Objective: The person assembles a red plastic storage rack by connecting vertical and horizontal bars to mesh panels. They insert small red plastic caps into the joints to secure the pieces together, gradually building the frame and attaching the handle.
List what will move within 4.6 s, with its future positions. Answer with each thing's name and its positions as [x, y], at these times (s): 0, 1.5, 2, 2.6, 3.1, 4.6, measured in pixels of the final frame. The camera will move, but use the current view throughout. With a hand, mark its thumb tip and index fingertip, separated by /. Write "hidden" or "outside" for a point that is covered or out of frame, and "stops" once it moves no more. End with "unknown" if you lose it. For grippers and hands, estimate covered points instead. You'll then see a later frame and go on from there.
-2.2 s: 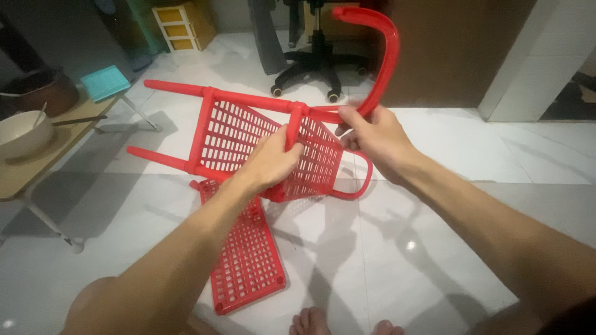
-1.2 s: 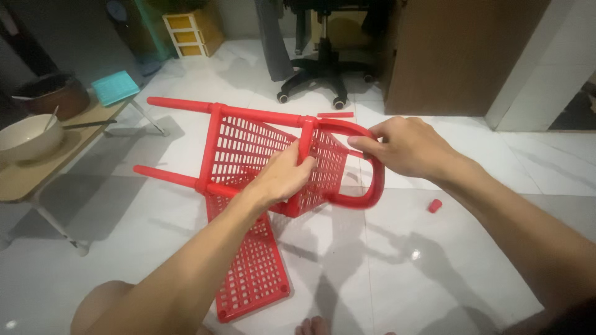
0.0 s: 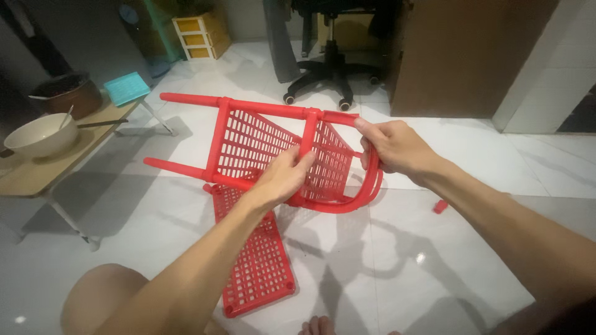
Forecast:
red plastic rack frame with mesh shelves: [272, 152] [287, 133] [296, 132] [291, 137] [290, 140] [340, 135]
red U-shaped handle: [372, 167] [395, 120] [407, 118] [400, 121] [400, 124] [445, 105]
left hand: [313, 154]/[314, 158] [323, 170]/[311, 164] [332, 168]/[325, 157] [332, 172]/[329, 161] [332, 178]/[327, 165] [308, 175]/[298, 164]
right hand: [359, 121]/[367, 154] [367, 127]/[394, 113] [343, 167]/[344, 154] [341, 173]/[345, 165] [340, 177]/[344, 170] [388, 148]/[399, 130]

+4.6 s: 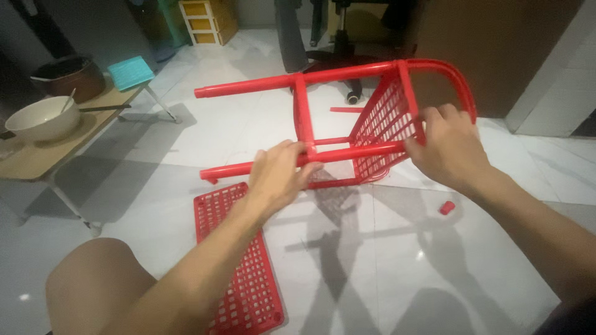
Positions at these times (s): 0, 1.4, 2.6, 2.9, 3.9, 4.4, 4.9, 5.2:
red plastic rack frame with mesh shelves: [354, 126] [372, 121] [384, 167] [387, 168] [380, 174] [389, 176] stops
red U-shaped handle: [468, 98] [477, 89] [507, 142] [504, 141] [505, 173] [519, 164] stops
red mesh shelf panel: [238, 261] [238, 261] [237, 256] [244, 257] [241, 201] [258, 206] stops
left hand: [320, 165]/[309, 154] [316, 177]/[297, 204] [228, 278]/[226, 274] [235, 300]/[235, 303] [232, 163]/[228, 168] [250, 148]/[250, 153] [256, 146]/[261, 157] [253, 145]/[256, 171]
right hand: [404, 141]/[416, 123] [353, 135]/[358, 127] [355, 140]/[332, 122] [353, 147]/[333, 129] [317, 161]/[302, 146] [308, 164]/[302, 152] [302, 167]/[298, 156] [301, 169]/[296, 158]

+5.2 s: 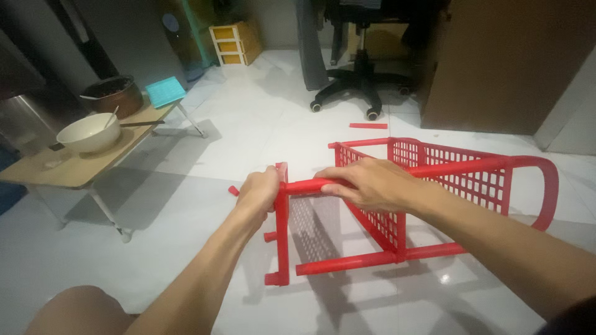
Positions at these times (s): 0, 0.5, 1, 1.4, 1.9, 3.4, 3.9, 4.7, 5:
red U-shaped handle: [550, 193] [550, 200] [555, 200] [555, 200] [557, 205] [553, 224] [555, 191] [555, 180] [555, 192]
red mesh shelf panel: [281, 223] [284, 213] [278, 191] [282, 171] [282, 176] [279, 202] [285, 214] [287, 203] [284, 200]
left hand: [277, 166]/[279, 190] [273, 162]/[274, 187] [273, 162]/[272, 185] [275, 157]/[272, 179] [277, 154]/[275, 178] [276, 157]/[279, 180] [285, 154]/[282, 173] [284, 153]/[289, 162] [288, 151]/[282, 155]
right hand: [324, 190]/[318, 179] [325, 184]/[322, 175] [323, 183]/[321, 177] [320, 180]/[334, 190] [321, 182]/[336, 190] [323, 194]/[332, 183] [327, 178]/[332, 163] [322, 163]/[323, 149] [322, 161]/[323, 149]

